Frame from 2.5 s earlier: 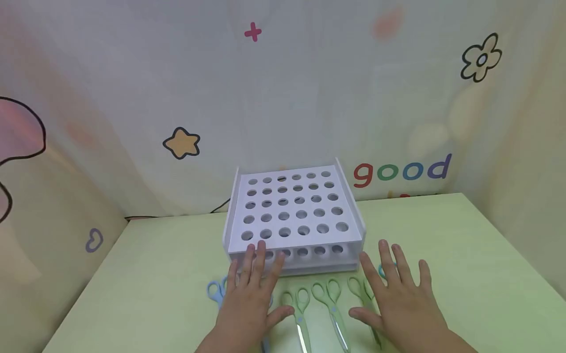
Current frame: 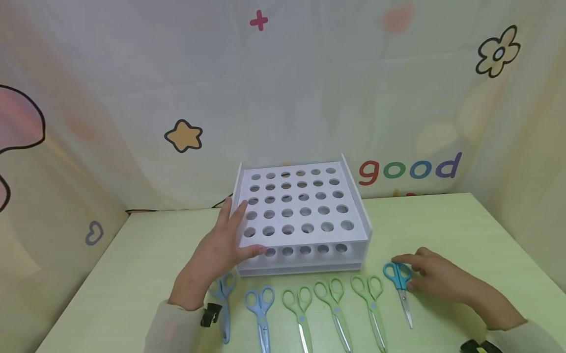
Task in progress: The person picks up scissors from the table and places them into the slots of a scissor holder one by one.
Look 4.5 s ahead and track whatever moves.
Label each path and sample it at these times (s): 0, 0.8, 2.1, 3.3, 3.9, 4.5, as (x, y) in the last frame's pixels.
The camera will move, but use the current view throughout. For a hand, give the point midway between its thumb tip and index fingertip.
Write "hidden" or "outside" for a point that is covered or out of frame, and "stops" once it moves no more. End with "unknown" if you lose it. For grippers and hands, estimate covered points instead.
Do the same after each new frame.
small teal scissors: (402, 288) (402, 287) (408, 264) (374, 220) (361, 209) (349, 216)
right hand: (393, 267) (405, 273) (405, 243) (382, 204) (371, 199) (356, 213)

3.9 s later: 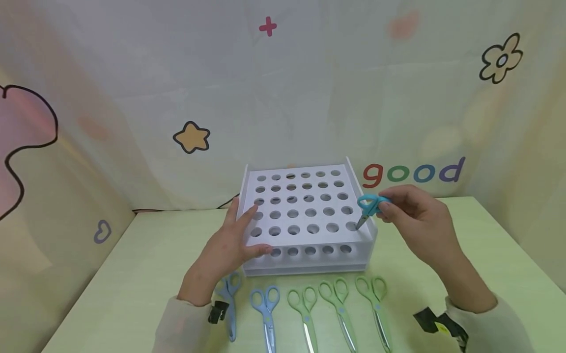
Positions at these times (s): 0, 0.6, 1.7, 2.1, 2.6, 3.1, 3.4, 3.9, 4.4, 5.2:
small teal scissors: (367, 210) (355, 217) (353, 218) (352, 217) (350, 218) (351, 214) (356, 219) stops
light green scissors: (376, 307) (376, 307) (376, 307) (376, 307) (376, 307) (376, 307) (376, 307) (376, 307) (376, 307) (403, 310)
right hand: (376, 200) (361, 214) (359, 216) (357, 215) (354, 219) (347, 224) (344, 247) (363, 270) (378, 269) (387, 292)

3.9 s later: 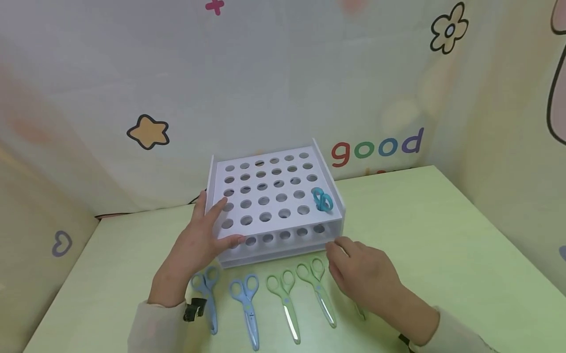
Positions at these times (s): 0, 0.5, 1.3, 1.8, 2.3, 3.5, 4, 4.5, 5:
light green scissors: (360, 310) (360, 310) (349, 283) (352, 277) (353, 266) (324, 240) (308, 225) (287, 200) (280, 199)
right hand: (332, 248) (350, 246) (358, 266) (363, 258) (361, 240) (344, 219) (326, 204) (307, 184) (295, 187)

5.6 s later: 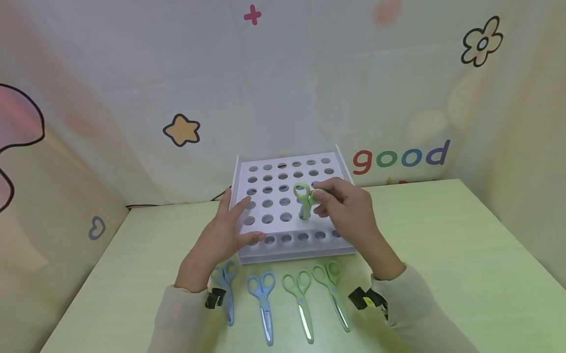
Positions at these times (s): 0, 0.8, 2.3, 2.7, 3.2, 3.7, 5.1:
right hand: (315, 192) (311, 191) (306, 205) (306, 217) (320, 248) (328, 255) (346, 271)

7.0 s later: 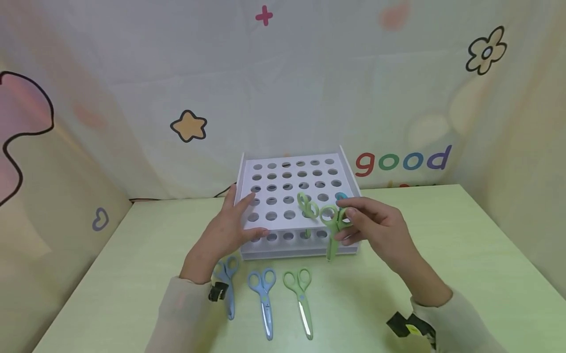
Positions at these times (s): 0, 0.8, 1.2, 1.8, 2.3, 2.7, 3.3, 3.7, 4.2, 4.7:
light green scissors: (333, 229) (312, 210) (291, 195) (275, 201) (268, 208) stops
right hand: (341, 209) (324, 194) (301, 183) (283, 189) (275, 202) (273, 205) (274, 204) (275, 205) (277, 208) (299, 234)

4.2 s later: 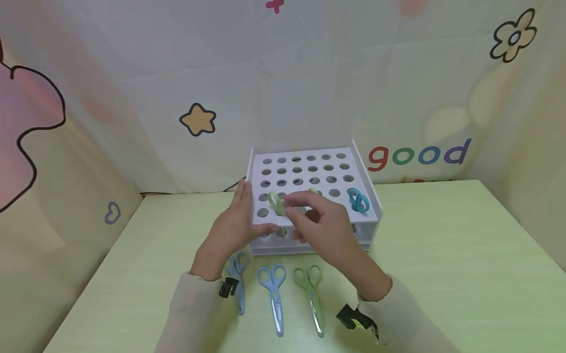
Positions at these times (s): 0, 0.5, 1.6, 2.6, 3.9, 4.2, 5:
light green scissors: (312, 294) (312, 294) (312, 294) (313, 298) (319, 283) (318, 272) (326, 258)
right hand: (288, 205) (311, 231) (317, 257) (324, 276) (330, 266) (325, 255) (329, 235)

